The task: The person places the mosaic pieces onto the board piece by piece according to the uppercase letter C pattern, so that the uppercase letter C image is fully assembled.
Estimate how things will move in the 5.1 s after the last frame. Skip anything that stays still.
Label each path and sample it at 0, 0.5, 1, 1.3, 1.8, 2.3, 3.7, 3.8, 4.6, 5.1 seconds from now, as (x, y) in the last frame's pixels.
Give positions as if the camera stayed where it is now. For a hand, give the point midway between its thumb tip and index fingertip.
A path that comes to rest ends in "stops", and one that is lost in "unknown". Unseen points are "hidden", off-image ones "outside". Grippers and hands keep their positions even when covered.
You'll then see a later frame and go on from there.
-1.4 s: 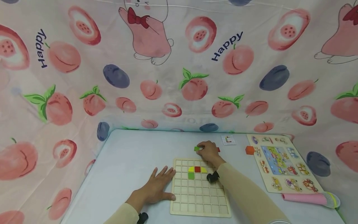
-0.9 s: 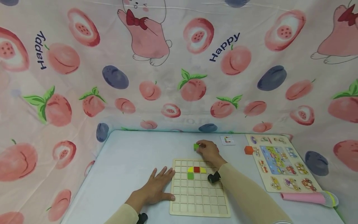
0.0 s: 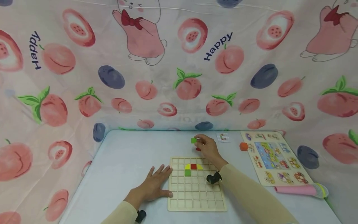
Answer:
green square mosaic tile: (194, 141) (194, 144) (195, 150) (196, 157) (195, 163) (192, 173) (188, 179) stops
right hand: (195, 140) (195, 144) (197, 150) (198, 157) (197, 163) (193, 173) (192, 176) (193, 175) (209, 149) (202, 145)

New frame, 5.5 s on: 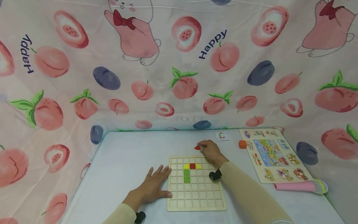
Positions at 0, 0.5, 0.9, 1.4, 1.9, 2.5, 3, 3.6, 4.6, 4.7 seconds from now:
red quarter-circle mosaic tile: (197, 147) (197, 148) (199, 144) (201, 146) (200, 152) (198, 161) (190, 176) (188, 185) stops
right hand: (200, 147) (199, 149) (200, 145) (202, 146) (201, 152) (199, 162) (192, 178) (189, 186) stops

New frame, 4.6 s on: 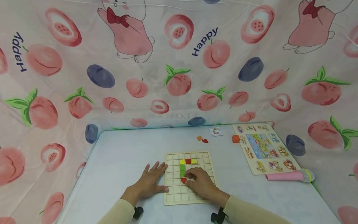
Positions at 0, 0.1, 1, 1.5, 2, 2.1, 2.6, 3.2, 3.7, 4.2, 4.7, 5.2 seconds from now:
orange square mosaic tile: (200, 138) (200, 138) (200, 138) (200, 138) (200, 138) (200, 138) (199, 139) (198, 137) (198, 133) (198, 136) (200, 144) (197, 160)
right hand: (186, 179) (186, 179) (190, 169) (203, 139) (202, 136) (201, 137) (199, 139) (200, 135) (199, 133) (200, 136) (202, 144) (199, 160)

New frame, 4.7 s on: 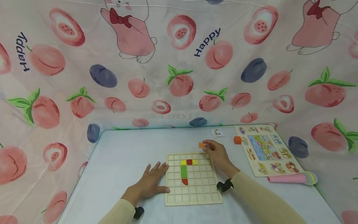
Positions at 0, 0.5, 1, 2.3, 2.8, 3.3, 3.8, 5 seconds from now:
orange square mosaic tile: (201, 145) (198, 161) (192, 179) (191, 182) stops
right hand: (203, 145) (200, 160) (193, 178) (204, 158) (209, 142) (205, 143) stops

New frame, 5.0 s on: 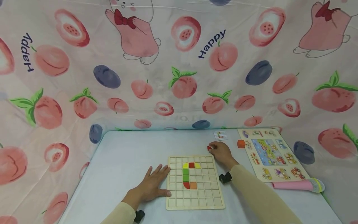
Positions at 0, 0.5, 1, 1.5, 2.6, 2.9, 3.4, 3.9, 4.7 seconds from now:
red quarter-circle mosaic tile: (209, 147) (210, 146) (210, 151) (208, 163) (201, 183) (200, 182) (200, 182) (201, 183) hidden
right hand: (210, 148) (212, 146) (211, 151) (208, 163) (200, 183) stops

